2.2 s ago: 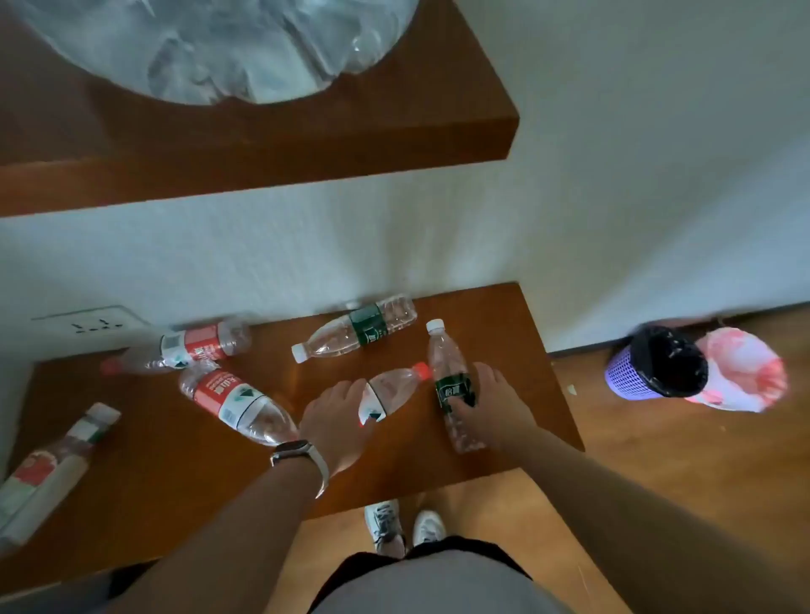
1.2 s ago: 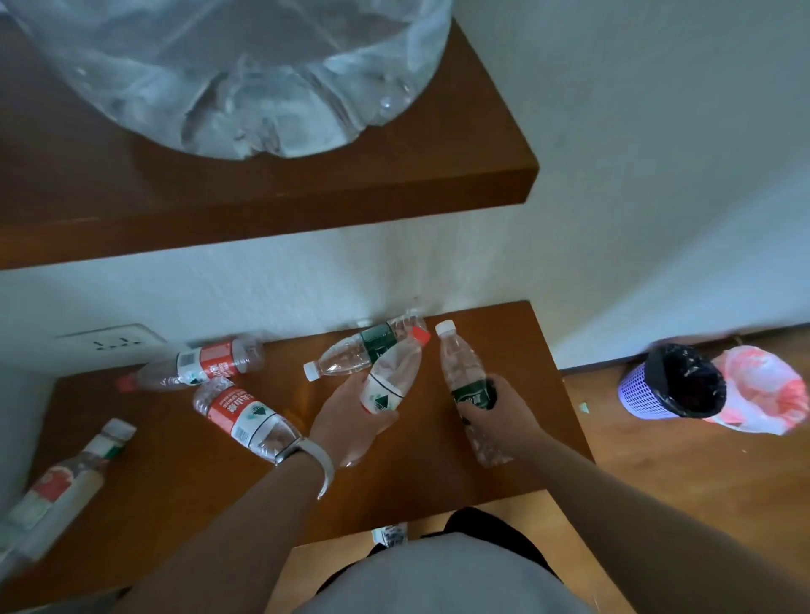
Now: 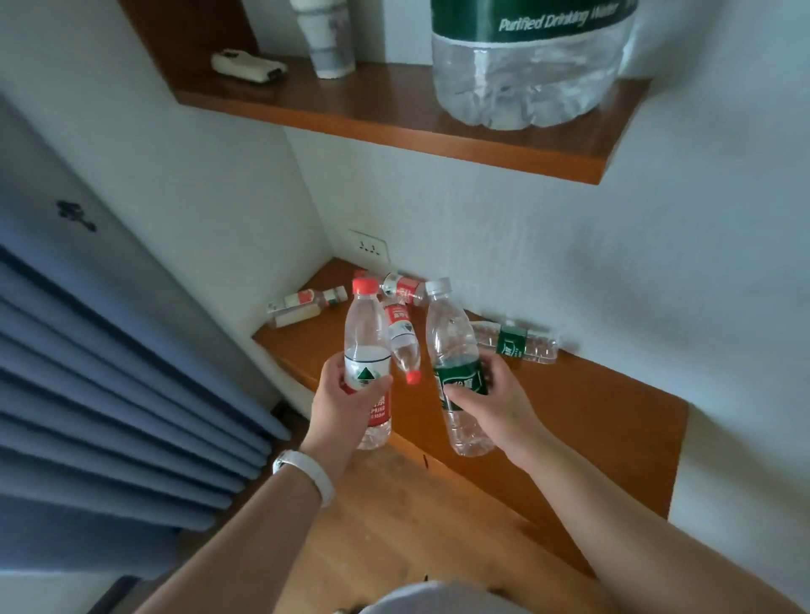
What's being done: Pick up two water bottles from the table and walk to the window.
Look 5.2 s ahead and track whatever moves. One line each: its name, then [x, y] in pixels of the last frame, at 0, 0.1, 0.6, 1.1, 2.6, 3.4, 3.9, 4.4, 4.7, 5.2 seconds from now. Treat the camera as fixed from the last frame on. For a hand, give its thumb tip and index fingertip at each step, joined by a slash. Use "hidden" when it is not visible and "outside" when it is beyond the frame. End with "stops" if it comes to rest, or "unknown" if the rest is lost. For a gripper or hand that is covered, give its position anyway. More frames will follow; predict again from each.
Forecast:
clear water bottle with red cap and red-white label: [368, 365] [332, 372] outside outside outside hidden hidden hidden hidden hidden
clear water bottle with white cap and green label: [457, 370] [420, 369] [98, 444] outside outside outside outside outside outside hidden
left hand: [387, 372]/[350, 352] [352, 379]/[319, 361] [18, 483]/outside outside outside unknown
right hand: [442, 390]/[459, 356] [403, 391]/[422, 354] [84, 474]/[103, 425] outside outside outside outside outside unknown

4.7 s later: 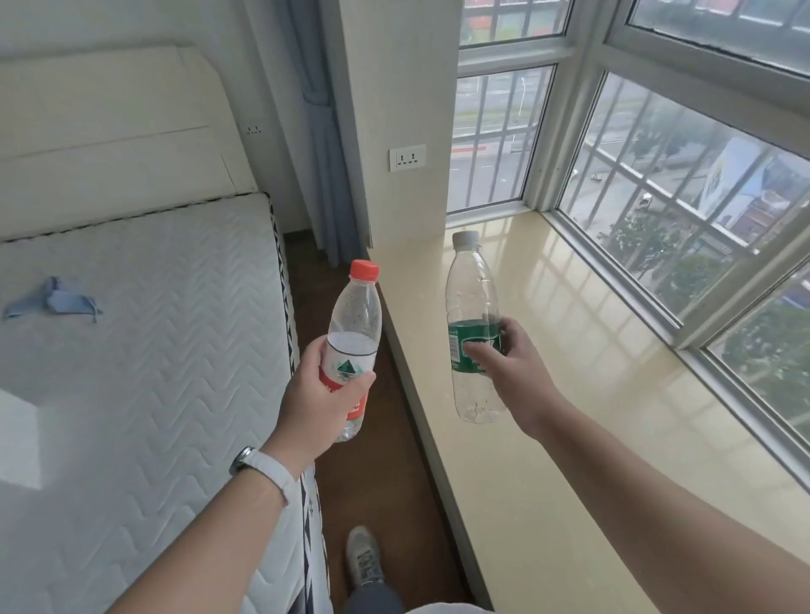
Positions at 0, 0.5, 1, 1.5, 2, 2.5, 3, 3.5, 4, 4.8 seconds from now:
clear water bottle with red cap and red-white label: [351, 351] [306, 262] [298, 226] [346, 191] [401, 160] [437, 157] [450, 169] [458, 208] [459, 230] [458, 232]
clear water bottle with white cap and green label: [473, 330] [403, 253] [379, 212] [409, 190] [447, 173] [475, 180] [469, 186] [467, 225] [467, 249] [473, 241]
left hand: [368, 370]/[341, 335] [319, 280]/[300, 253] [308, 241]/[296, 221] [353, 202]/[343, 187] [405, 172]/[400, 160] [438, 168]/[437, 157] [448, 177]/[451, 169] [453, 218]/[457, 209] [456, 238]/[459, 227] [458, 238]/[459, 230]
right hand: [466, 349]/[472, 326] [392, 263]/[404, 253] [369, 220]/[383, 216] [402, 196]/[411, 191] [440, 176]/[450, 175] [467, 184]/[480, 183] [461, 191]/[475, 193] [458, 229]/[471, 232] [457, 251]/[469, 256] [461, 246]/[481, 246]

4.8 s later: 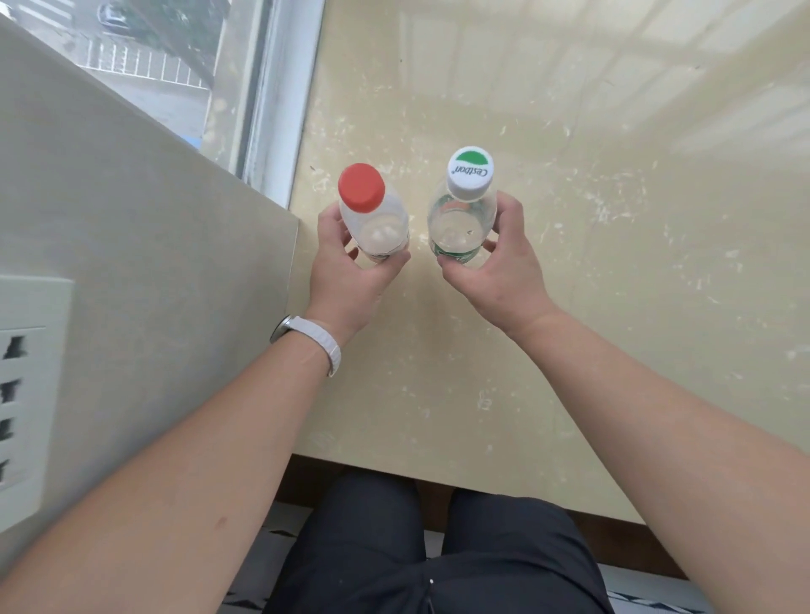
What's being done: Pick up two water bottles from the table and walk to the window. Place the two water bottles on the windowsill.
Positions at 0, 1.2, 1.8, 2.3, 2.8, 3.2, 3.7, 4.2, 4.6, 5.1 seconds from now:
clear water bottle with white cap and green label: [461, 222] [478, 244] [478, 244] [478, 244] hidden hidden hidden hidden hidden hidden
left hand: [408, 245]/[359, 210] [364, 336]/[332, 240] outside unknown
right hand: [442, 257]/[476, 205] [580, 340]/[620, 254] unknown

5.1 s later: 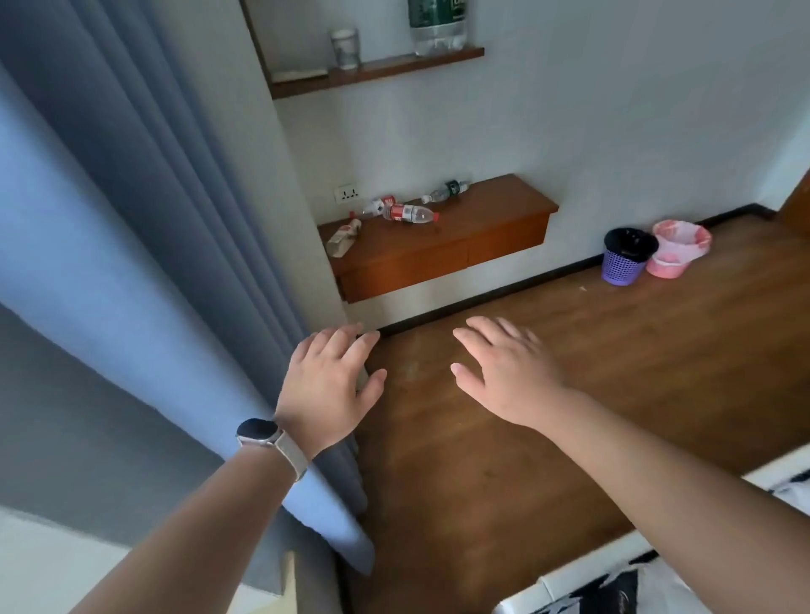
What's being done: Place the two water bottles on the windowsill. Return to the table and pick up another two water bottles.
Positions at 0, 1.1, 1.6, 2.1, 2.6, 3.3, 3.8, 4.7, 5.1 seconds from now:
left hand: [376, 373]/[365, 341] [362, 229]/[360, 216] [368, 209]/[366, 198] [423, 169]/[419, 162] [439, 167]/[435, 159] [411, 180]/[408, 171] [415, 194]/[408, 188] [412, 218]/[412, 208] [412, 217]/[410, 209]
right hand: [457, 364]/[460, 335] [387, 218]/[401, 205] [401, 202]/[412, 191] [458, 163]/[463, 152] [479, 161]/[481, 155] [455, 161]/[456, 156] [447, 168]/[446, 164] [451, 190]/[443, 183] [452, 193]/[445, 186]

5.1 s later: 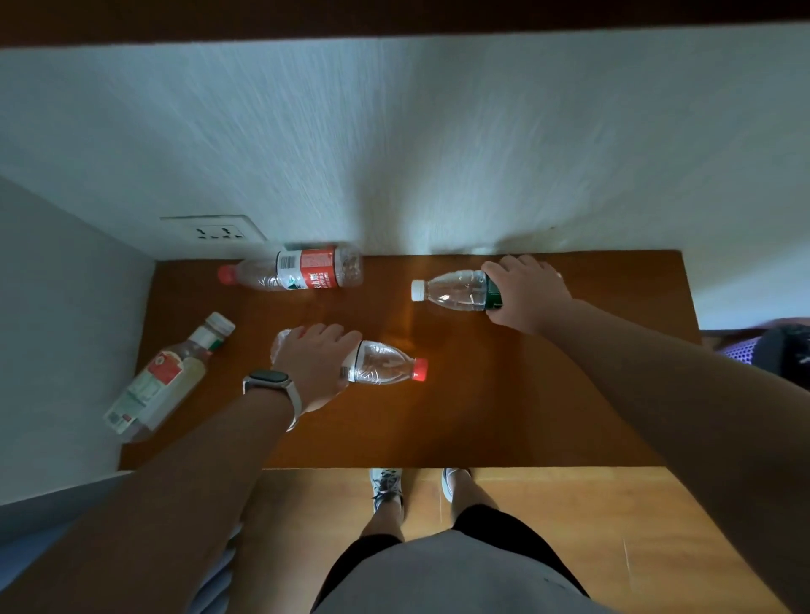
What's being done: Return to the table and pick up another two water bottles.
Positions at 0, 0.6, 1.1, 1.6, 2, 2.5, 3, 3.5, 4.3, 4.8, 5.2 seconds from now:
clear water bottle with red cap and red-white label: [351, 360] [357, 355] [369, 324] [354, 331] [406, 345] [504, 399] outside outside hidden hidden hidden
clear water bottle with white cap and green label: [482, 290] [492, 308] [494, 297] [505, 321] [565, 327] [639, 345] [328, 502] outside hidden hidden hidden
left hand: [351, 371]/[359, 336] [368, 383]/[358, 338] [392, 358]/[371, 302] [380, 372]/[353, 306] [442, 390]/[407, 322] [555, 428]/[503, 366] outside outside unknown
right hand: [488, 311]/[485, 270] [489, 337]/[503, 291] [470, 330]/[504, 283] [467, 362]/[514, 316] [540, 383]/[582, 326] [637, 419]/[674, 336] outside/[321, 507] outside unknown

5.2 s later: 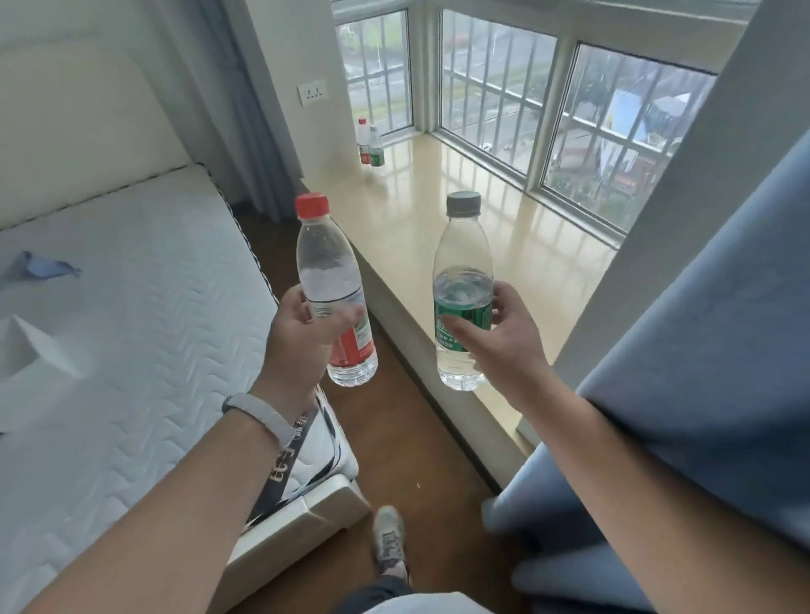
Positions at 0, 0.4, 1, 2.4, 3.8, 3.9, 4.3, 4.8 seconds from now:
clear water bottle with red cap and red-white label: [334, 295] [287, 223] [239, 184] [274, 96] [330, 87] [338, 85] [362, 92] [380, 122]
clear water bottle with white cap and green label: [462, 294] [397, 223] [324, 164] [328, 82] [368, 87] [377, 85] [396, 91] [401, 124]
left hand: [358, 308]/[339, 291] [306, 233]/[294, 224] [254, 188]/[245, 183] [285, 99]/[275, 94] [333, 94]/[331, 86] [341, 93]/[341, 83] [364, 99]/[366, 94] [381, 127]/[382, 122]
right hand: [446, 318]/[465, 291] [383, 242]/[401, 220] [314, 181]/[327, 162] [321, 91]/[330, 80] [360, 93]/[369, 87] [368, 91]/[378, 84] [387, 95]/[397, 92] [389, 126]/[402, 125]

